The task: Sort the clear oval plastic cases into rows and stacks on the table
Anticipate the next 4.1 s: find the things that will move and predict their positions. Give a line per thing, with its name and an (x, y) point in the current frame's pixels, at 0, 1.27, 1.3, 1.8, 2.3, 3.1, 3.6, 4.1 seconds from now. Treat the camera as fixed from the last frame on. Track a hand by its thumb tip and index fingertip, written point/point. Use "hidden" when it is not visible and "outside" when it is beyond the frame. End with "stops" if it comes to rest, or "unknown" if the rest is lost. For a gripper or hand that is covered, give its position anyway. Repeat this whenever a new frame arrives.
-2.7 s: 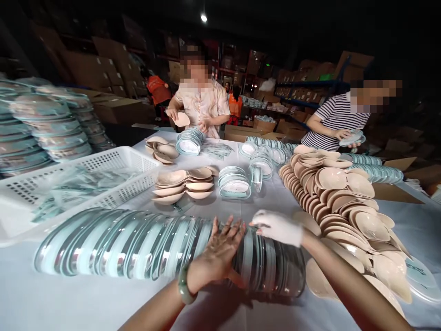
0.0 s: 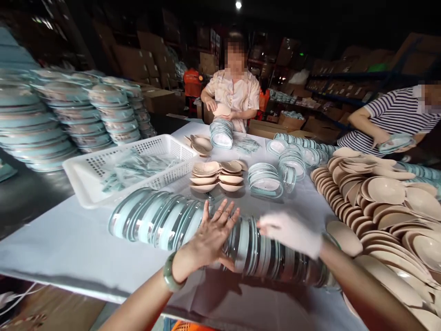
long row of clear oval cases: (217, 234) (218, 241) (217, 241) (214, 239) (226, 237) (231, 233) (238, 234) (261, 233)
left hand: (240, 273)/(243, 210) (216, 276)/(222, 211) (215, 277)/(222, 212) (214, 276)/(223, 214) (218, 268)/(224, 211) (215, 260)/(224, 210) (154, 199)/(139, 185) (200, 242)/(190, 200)
right hand: (254, 234)/(254, 236) (236, 222)/(232, 222) (234, 221)/(230, 219) (229, 211)/(232, 211) (224, 279)/(227, 287) (234, 252)/(230, 262) (312, 233)/(316, 224) unknown

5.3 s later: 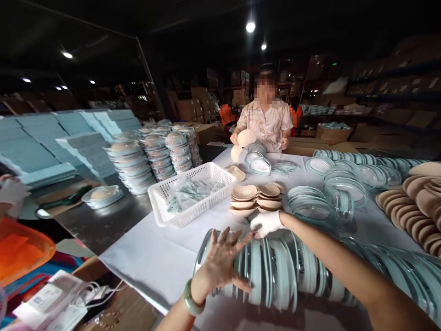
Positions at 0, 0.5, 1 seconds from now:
left hand: (252, 296)/(251, 233) (257, 293)/(252, 237) (219, 299)/(230, 234)

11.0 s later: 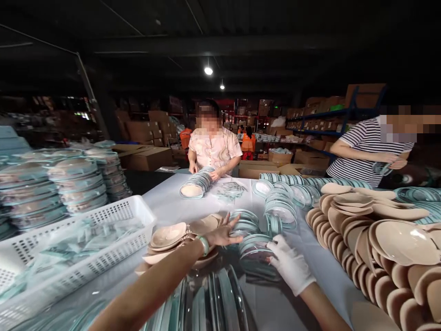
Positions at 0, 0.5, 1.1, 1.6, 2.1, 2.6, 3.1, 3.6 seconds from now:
long row of clear oval cases: (158, 308) (158, 308) (158, 308) (158, 308) (158, 308) outside hidden hidden
small bunch of clear oval cases: (258, 255) (247, 250) (247, 250) hidden hidden hidden hidden hidden
few clear oval cases with teal rims: (274, 226) (268, 232) (254, 256) (255, 250) (236, 237) (234, 264) stops
bunch of oval cases with beauty label: hidden hidden hidden hidden (231, 308) (255, 317) outside outside
left hand: (242, 233)/(241, 220) (233, 263)/(244, 225) (237, 231)/(240, 208) (247, 252)/(253, 227) (228, 253)/(228, 232) outside/(220, 277) outside/(198, 266) outside/(225, 285)
right hand: (272, 258)/(263, 248) (272, 223)/(260, 217) (277, 250)/(269, 253) (258, 230)/(251, 233) (241, 250)/(240, 232) (270, 288)/(261, 279) outside/(297, 309) outside

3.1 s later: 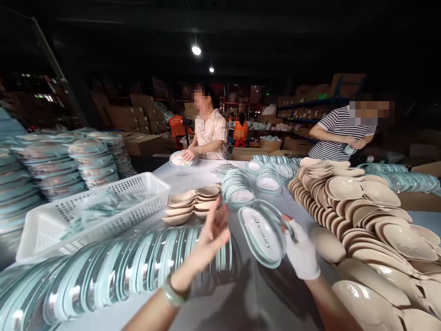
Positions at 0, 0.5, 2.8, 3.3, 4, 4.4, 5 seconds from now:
long row of clear oval cases: (121, 271) (121, 271) (121, 271) (121, 271) (121, 271) (121, 271) (169, 250)
bunch of oval cases with beauty label: (264, 234) (250, 226) (249, 275) (253, 251) (242, 216) (245, 201) (245, 201)
bunch of oval cases with beauty label: hidden hidden hidden hidden (183, 238) (183, 238) (237, 244)
left hand: (227, 223)/(216, 197) (235, 231)/(233, 209) (224, 237)/(231, 233) unknown
right hand: (281, 225)/(276, 215) (263, 233)/(255, 224) unknown

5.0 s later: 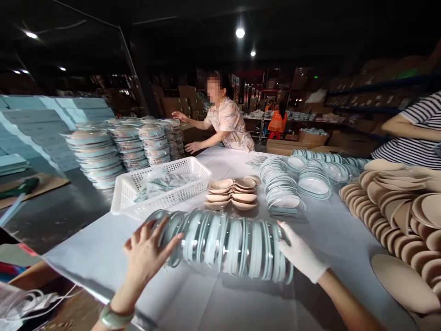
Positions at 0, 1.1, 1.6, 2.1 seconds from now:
bunch of oval cases with beauty label: (281, 253) (333, 262) (282, 256) (321, 260)
left hand: (174, 229)/(165, 216) (300, 268)/(288, 224) (270, 242)/(300, 252) (286, 259)/(312, 283)
right hand: (279, 238)/(276, 222) (363, 258)/(350, 245) outside/(347, 293) (342, 252)/(335, 232)

